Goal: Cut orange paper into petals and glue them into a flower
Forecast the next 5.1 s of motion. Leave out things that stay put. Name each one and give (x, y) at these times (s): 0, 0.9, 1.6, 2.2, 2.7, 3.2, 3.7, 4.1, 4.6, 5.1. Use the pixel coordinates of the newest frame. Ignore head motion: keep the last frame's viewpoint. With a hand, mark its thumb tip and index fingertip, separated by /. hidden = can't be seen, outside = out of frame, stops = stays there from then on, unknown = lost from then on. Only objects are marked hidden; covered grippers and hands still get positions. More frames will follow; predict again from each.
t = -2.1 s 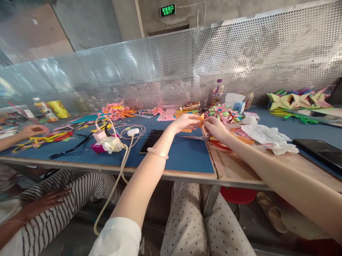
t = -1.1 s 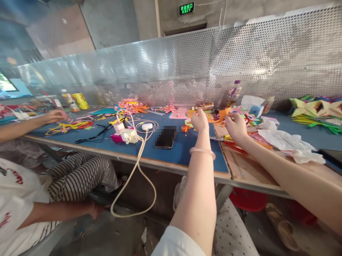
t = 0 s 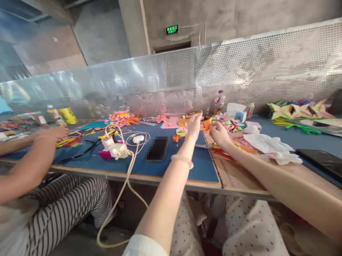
left hand: (201, 114)/(203, 118) (203, 124)/(204, 125) (200, 121)/(201, 121) (203, 122)/(203, 122) (204, 123)/(204, 124) (205, 125)/(204, 122) (205, 126)/(199, 122) stops

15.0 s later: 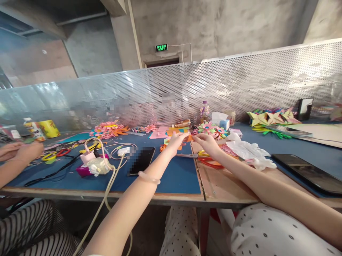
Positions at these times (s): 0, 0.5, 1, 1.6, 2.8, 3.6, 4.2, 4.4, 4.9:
left hand: (190, 133)/(190, 136) (190, 135)/(190, 136) (190, 135)/(190, 137) (192, 136)/(191, 137) (192, 137)/(191, 138) stops

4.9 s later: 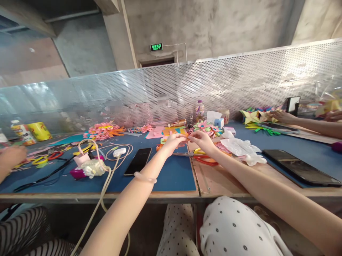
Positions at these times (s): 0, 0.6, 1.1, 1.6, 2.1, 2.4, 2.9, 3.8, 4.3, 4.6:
left hand: (187, 138)/(187, 137) (189, 139)/(189, 140) (189, 138)/(189, 139) (189, 138)/(189, 139) (190, 145)/(188, 145) (190, 144)/(189, 145) (190, 142)/(190, 143) (189, 139)/(190, 139) (189, 141)/(191, 140) (189, 138)/(190, 137)

